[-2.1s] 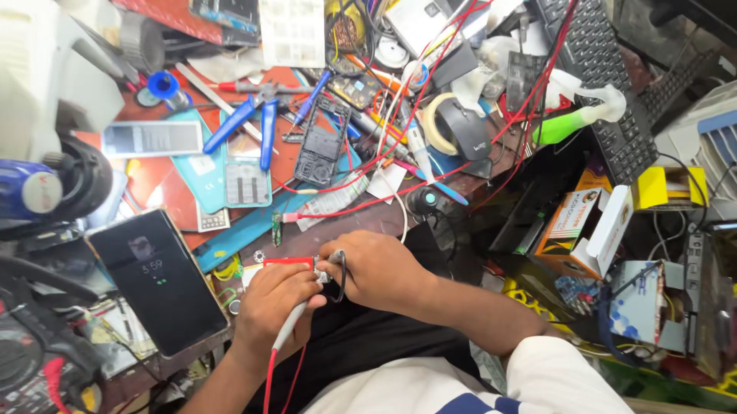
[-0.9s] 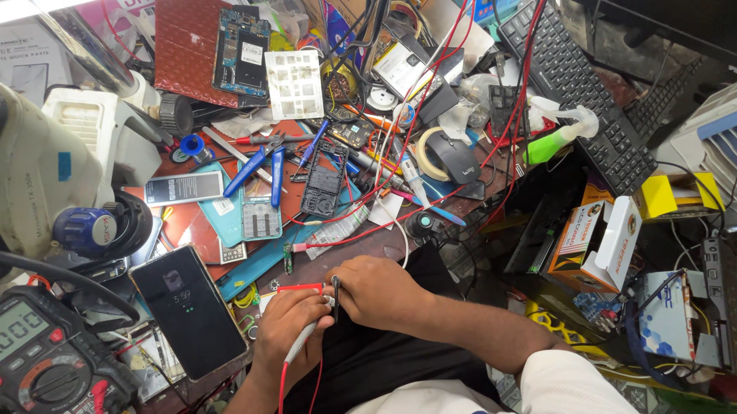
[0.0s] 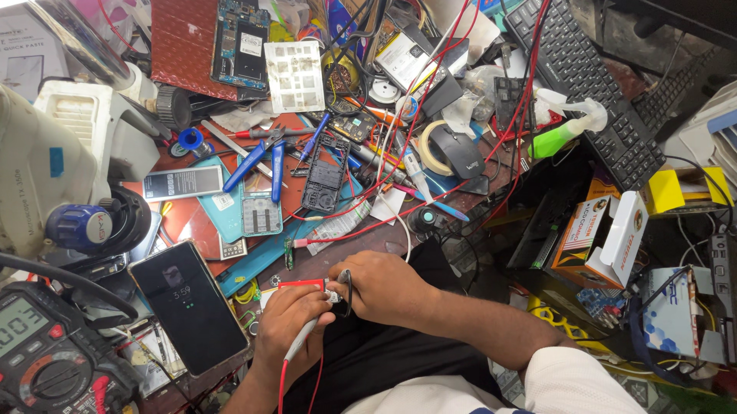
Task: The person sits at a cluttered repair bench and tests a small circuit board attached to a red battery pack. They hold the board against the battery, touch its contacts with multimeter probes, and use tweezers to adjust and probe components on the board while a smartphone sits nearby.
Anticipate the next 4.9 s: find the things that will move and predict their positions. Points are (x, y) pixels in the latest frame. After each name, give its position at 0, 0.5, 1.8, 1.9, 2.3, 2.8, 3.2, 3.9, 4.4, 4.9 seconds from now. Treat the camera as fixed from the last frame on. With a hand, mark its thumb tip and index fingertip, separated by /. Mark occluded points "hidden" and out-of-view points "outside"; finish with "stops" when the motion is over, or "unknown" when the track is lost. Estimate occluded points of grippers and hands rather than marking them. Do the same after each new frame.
red phone battery: (303, 285) (304, 282) (305, 273) (305, 271) (307, 268) (308, 269) (307, 269) (325, 280) (335, 281) (338, 279)
small circuit board: (332, 294) (332, 289) (329, 275) (329, 272) (331, 267) (331, 265) (328, 263) (345, 276) (351, 278) (354, 276)
grey multimeter probe with red lead: (301, 338) (311, 335) (335, 337) (332, 338) (324, 343) (324, 337) (318, 340) (349, 332) stops
grey multimeter probe with black lead: (343, 277) (356, 278) (406, 238) (408, 238) (401, 238) (394, 243) (390, 243) (406, 277) (407, 284) (407, 285)
white USB cable: (409, 244) (409, 244) (409, 244) (409, 244) (409, 244) (409, 244) (409, 244) (364, 278) (355, 280) (355, 279)
left hand: (336, 313)/(328, 304) (342, 308)/(330, 307) (344, 306)/(330, 298) (341, 306)/(329, 295) (338, 304)/(329, 290) (337, 300)/(329, 292) (334, 306)/(328, 292) (330, 300)/(307, 303) (346, 302)/(320, 298) (354, 299)/(325, 296)
right hand: (334, 288)/(334, 278) (342, 287)/(343, 285) (382, 252)/(386, 246) (384, 253)/(389, 247) (384, 261)/(389, 251) (378, 269)/(383, 256) (378, 271)/(383, 255) (371, 273)/(374, 268) (371, 277)/(371, 270) (374, 274)/(377, 271)

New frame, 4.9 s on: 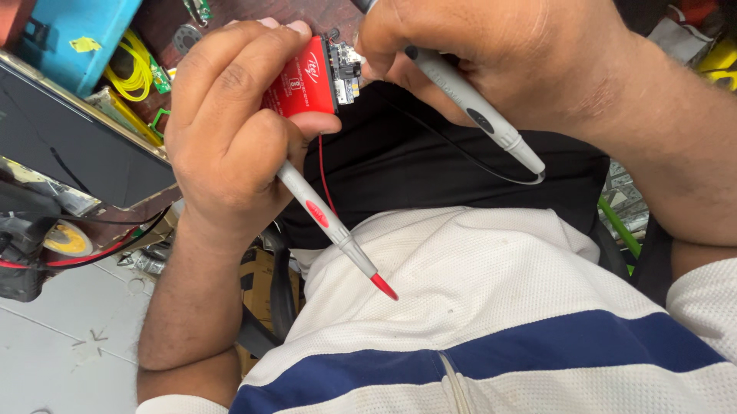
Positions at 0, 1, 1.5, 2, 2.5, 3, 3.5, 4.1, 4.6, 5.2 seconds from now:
red phone battery: (304, 80) (296, 92) (294, 97) (293, 97) (292, 101) (308, 97) (277, 60) (273, 68) (270, 62) (269, 56)
small circuit board: (344, 71) (324, 88) (323, 90) (323, 89) (322, 91) (341, 81) (342, 63) (333, 72) (330, 70) (329, 66)
grey multimeter probe with red lead: (321, 216) (327, 187) (331, 201) (330, 200) (330, 204) (364, 201) (404, 170) (395, 182) (388, 182) (388, 179)
grey multimeter probe with black lead: (472, 106) (429, 103) (430, 112) (432, 115) (434, 113) (472, 115) (456, 61) (446, 85) (440, 82) (438, 78)
white USB cable: (358, 58) outside outside outside outside outside outside outside outside outside
left hand: (345, 126)/(273, 128) (318, 134)/(275, 126) (317, 132)/(278, 133) (313, 135)/(276, 135) (320, 138)/(275, 140) (323, 136)/(307, 124) (335, 118)/(319, 128) (325, 125)/(303, 145) (315, 123)/(297, 137) (322, 123)/(301, 132)
right hand: (397, 63)/(402, 61) (362, 77)/(353, 72) (361, 80)/(352, 71) (362, 80)/(349, 70) (358, 83)/(350, 68) (365, 89)/(378, 60) (371, 51)/(409, 30) (360, 62)/(393, 51) (356, 59)/(386, 53) (352, 59)/(383, 47)

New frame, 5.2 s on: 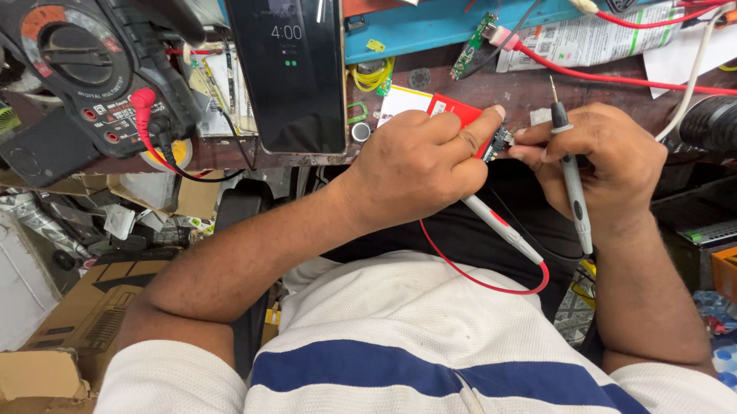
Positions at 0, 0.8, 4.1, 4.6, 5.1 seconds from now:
red phone battery: (461, 117) (459, 117) (443, 122) (449, 115) (446, 111)
small circuit board: (500, 143) (499, 141) (484, 143) (491, 136) (490, 133)
grey multimeter probe with red lead: (501, 227) (508, 222) (500, 190) stops
metal tweezers: hidden hidden hidden (605, 176) (590, 180)
white USB cable: (679, 115) (677, 119) (522, 138) stops
left hand: (466, 171)/(451, 171) (463, 169)/(453, 171) (457, 166)/(456, 161) (464, 157)/(461, 154) (456, 153)/(460, 147)
right hand: (509, 145)/(552, 151) (511, 143)/(554, 148) (646, 85)/outside (552, 165)/(678, 161) (546, 168)/(649, 159)

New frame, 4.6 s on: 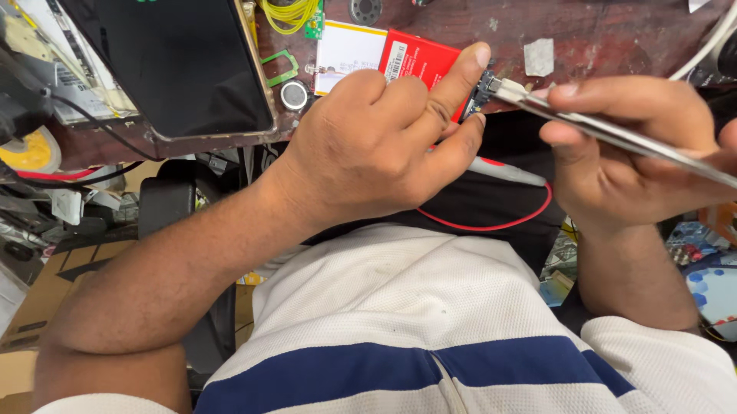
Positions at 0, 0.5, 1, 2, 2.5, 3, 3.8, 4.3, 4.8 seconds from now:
red phone battery: (424, 66) (420, 60) (420, 61) (420, 60) (420, 60) (421, 63) (417, 71) (390, 70) (394, 73)
small circuit board: (481, 93) (480, 88) (479, 90) (479, 89) (478, 89) (481, 89) (475, 95) (449, 87) (454, 89)
metal tweezers: (628, 140) (607, 144) (603, 144) (600, 140) (600, 141) (597, 135) (625, 164) (547, 130) (554, 134)
left hand: (446, 124)/(442, 121) (436, 119)/(441, 110) (435, 121)/(440, 111) (435, 121)/(439, 113) (433, 120)/(438, 112) (435, 122)/(440, 114) (429, 139)/(463, 107) (406, 130)/(439, 110) (412, 127)/(443, 111)
right hand: (556, 123)/outside (548, 127)/(696, 119) (542, 117)/(661, 99) (538, 105)/(633, 89) (536, 103)/(628, 94) (537, 111)/(659, 118) (519, 129)/(630, 128) (478, 124)/(559, 116) (484, 128)/(568, 119)

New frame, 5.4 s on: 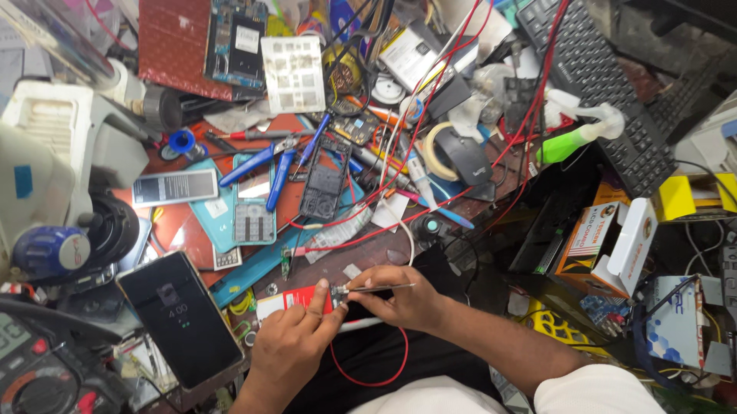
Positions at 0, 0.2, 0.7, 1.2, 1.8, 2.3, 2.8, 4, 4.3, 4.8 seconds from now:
metal tweezers: (380, 287) (396, 289) (409, 284) (427, 258) (414, 266) (391, 242) (369, 247) (363, 256) stops
left hand: (327, 323)/(341, 304) (332, 323)/(344, 306) (342, 316)/(345, 305) (339, 310)/(339, 307) stops
right hand: (354, 301)/(371, 279) (362, 301)/(376, 282) (370, 294)/(393, 273) (406, 264)/(417, 245) (395, 275)/(403, 254) (391, 248)/(389, 242) (370, 246)/(367, 251) (372, 246)/(371, 256) (365, 244)/(365, 254) (362, 242)/(361, 254)

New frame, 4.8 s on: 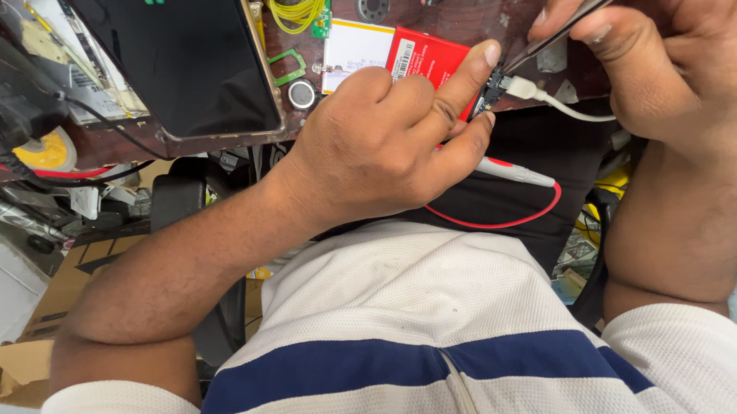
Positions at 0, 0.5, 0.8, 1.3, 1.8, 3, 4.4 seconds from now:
red phone battery: (428, 63) (430, 63) (428, 63) (395, 58) (392, 62) (428, 64) (428, 59)
small circuit board: (492, 90) (492, 90) (492, 91) (450, 76) (446, 80) (489, 85) (488, 80)
metal tweezers: (558, 32) (561, 29) (569, 21) outside outside outside (636, 128)
left hand: (447, 119)/(447, 116) (452, 120)/(449, 121) (455, 120)/(448, 119) (415, 114)/(449, 97) (409, 120)/(438, 105) (455, 123)/(465, 111) (451, 115)/(454, 111)
right hand: (599, 0)/(560, 28) (595, 9)/(566, 32) (577, 24)/outside (506, 28)/outside (508, 34)/outside (584, 17)/outside (545, 101)/(576, 83)

